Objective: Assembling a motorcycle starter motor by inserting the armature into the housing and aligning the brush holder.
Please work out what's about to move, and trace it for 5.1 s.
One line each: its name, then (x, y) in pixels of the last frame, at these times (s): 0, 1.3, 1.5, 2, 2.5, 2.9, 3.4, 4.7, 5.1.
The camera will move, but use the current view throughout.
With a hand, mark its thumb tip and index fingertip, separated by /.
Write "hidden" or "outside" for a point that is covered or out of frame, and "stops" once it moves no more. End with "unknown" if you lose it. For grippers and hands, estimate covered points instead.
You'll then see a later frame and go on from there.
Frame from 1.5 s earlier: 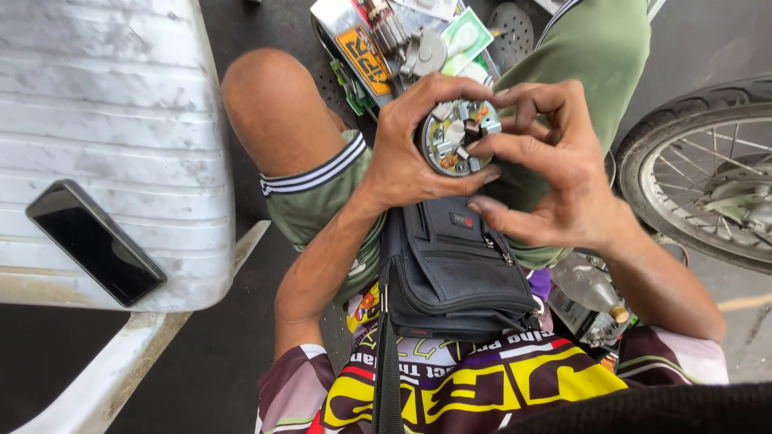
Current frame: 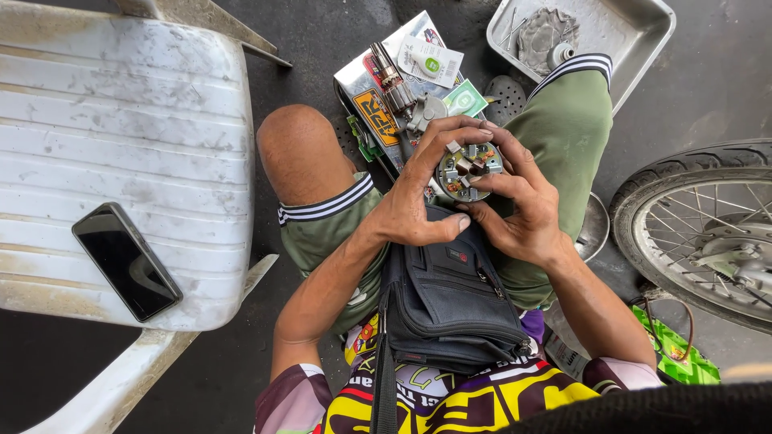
cylindrical starter motor housing with brush holder: (469, 171) (475, 170) (493, 153) (515, 156) (546, 171) (582, 191) (623, 216) (717, 284) outside
left hand: (468, 218)/(485, 131) (491, 223)/(476, 121) (485, 226)/(470, 116) (481, 213)/(467, 112) (472, 219)/(460, 123) outside outside (508, 153)/(520, 122) (455, 95)/(461, 63)
right hand: (462, 200)/(474, 179) (470, 205)/(485, 181) (482, 188)/(502, 168) (500, 192)/(525, 175) (526, 204)/(548, 193) (555, 221)/(580, 216) (589, 244)/(621, 238) (687, 281)/(717, 294) (753, 176)/outside

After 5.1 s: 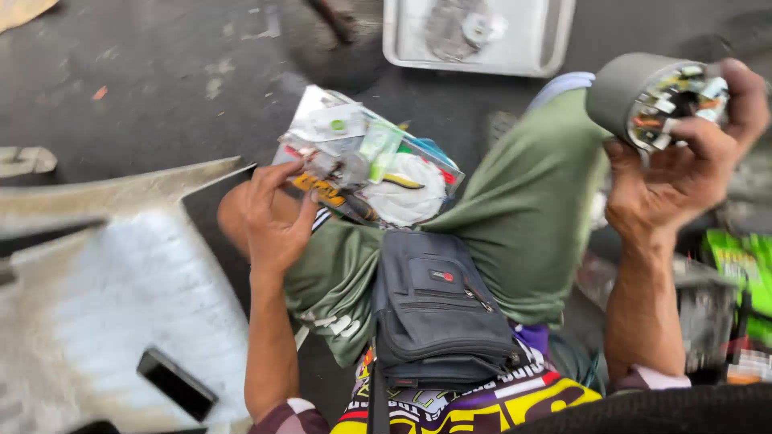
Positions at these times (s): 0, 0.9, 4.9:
cylindrical starter motor housing with brush holder: (661, 102) (416, 68) hidden
left hand: (312, 187)/(299, 166) (242, 194)/(217, 178) outside
right hand: (615, 143)/(666, 127) (419, 99)/(424, 77) unknown

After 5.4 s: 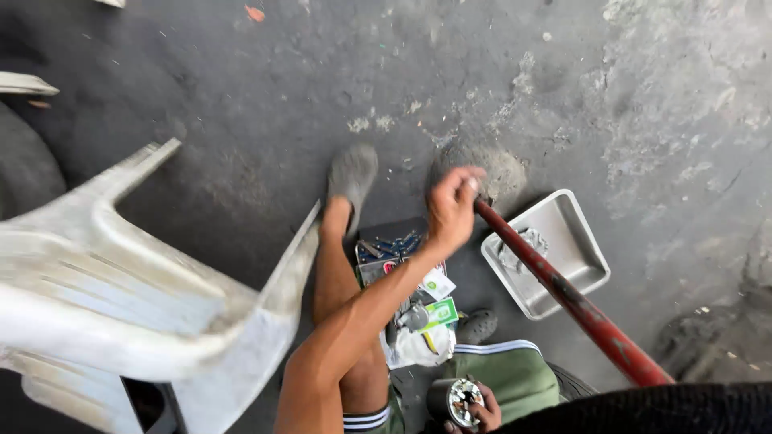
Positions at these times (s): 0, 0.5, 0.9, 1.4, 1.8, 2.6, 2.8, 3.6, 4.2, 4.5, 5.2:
cylindrical starter motor housing with brush holder: (460, 401) (444, 362) (454, 411) outside outside outside outside outside outside outside outside
left hand: (468, 174)/(480, 164) (560, 325)/(575, 327) (572, 362)/(579, 352) outside outside outside outside outside outside outside outside
right hand: (445, 419)/(464, 408) (439, 383)/(452, 371) (447, 423)/(463, 415) outside outside outside outside outside outside outside outside

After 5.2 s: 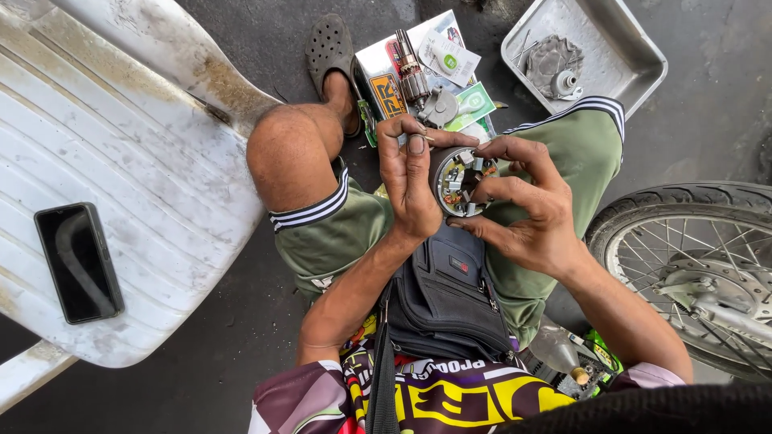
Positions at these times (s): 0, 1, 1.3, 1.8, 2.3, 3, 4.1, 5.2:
cylindrical starter motor housing with brush holder: (464, 181) (481, 169) (488, 172) (486, 176) (490, 172) (487, 176) (486, 187) (490, 185)
small thin pin: (422, 136) (473, 200) (479, 204) (478, 206) (475, 201) hidden hidden (487, 220)
left hand: (416, 141)/(422, 136) (473, 210)/(477, 203) (473, 204)/(478, 196) (472, 206)/(477, 199) (473, 200)/(479, 189) (476, 195)/(484, 193) (478, 209)/(494, 203) (480, 220)/(490, 215)
right hand: (456, 218)/(478, 199) (467, 204)/(491, 192) (468, 206)/(493, 195) (465, 202)/(489, 192) (463, 199)/(489, 186) (463, 206)/(486, 189) (466, 219)/(487, 199) (467, 218)/(490, 203)

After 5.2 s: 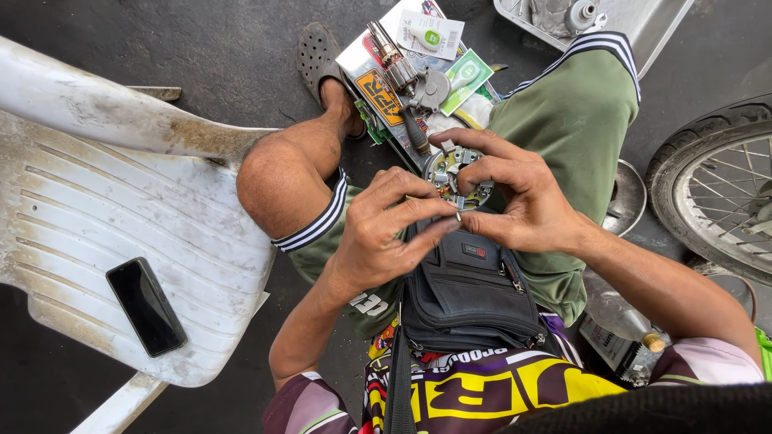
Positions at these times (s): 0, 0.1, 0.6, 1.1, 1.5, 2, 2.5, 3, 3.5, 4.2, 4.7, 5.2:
cylindrical starter motor housing with brush holder: (458, 176) (461, 174) (465, 176) (468, 177) (465, 178) (461, 209) (461, 218) (467, 214) (472, 206) (474, 199) (475, 179) (434, 177)
small thin pin: (458, 215) (460, 212) (463, 213) hidden hidden hidden hidden hidden hidden hidden hidden (429, 215)
left hand: (454, 215)/(458, 209) (455, 213)/(459, 207) (454, 204)/(461, 196) (465, 182)/(472, 178) (468, 179)/(477, 173) (471, 179)/(479, 174) (475, 188)/(483, 187) (480, 194)/(491, 187) (474, 196)/(491, 192) (475, 198)/(493, 193) (440, 217)/(422, 121) (468, 204)/(417, 114)
right hand: (441, 215)/(463, 195) (442, 210)/(464, 191) (447, 212)/(468, 196) (455, 209)/(475, 184) (466, 207)/(478, 180) (472, 217)/(476, 192) (478, 226)/(478, 200) (469, 225)/(475, 200) (466, 216)/(478, 191) (467, 222)/(482, 194) (459, 220)/(488, 189) (426, 217)/(463, 176)

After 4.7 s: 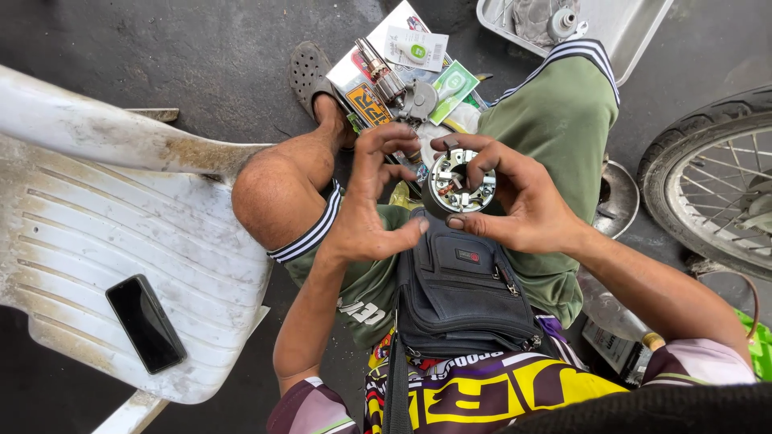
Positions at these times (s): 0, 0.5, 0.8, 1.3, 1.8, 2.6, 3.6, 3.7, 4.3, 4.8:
cylindrical starter motor housing with brush holder: (461, 182) (421, 182) (393, 174) (376, 165) (398, 152) (406, 163) (327, 152) (302, 145) (285, 81) (285, 105)
small thin pin: hidden (419, 219) (404, 211) hidden hidden hidden hidden hidden hidden hidden
left hand: (429, 221)/(407, 129) (457, 208)/(402, 123) (426, 183)/(379, 132) (402, 185)/(347, 140) (413, 180)/(369, 121) (421, 194)/(384, 112) (381, 171)/(293, 116) (363, 160)/(273, 111) (302, 59)/(273, 45) (311, 112)/(265, 84)
right hand: (447, 222)/(474, 192) (416, 221)/(447, 179) (413, 215)/(437, 134) (385, 204)/(378, 126) (402, 197)/(382, 96) (430, 195)/(409, 118) (427, 96)/(428, 91) (409, 40)/(411, 36) outside outside

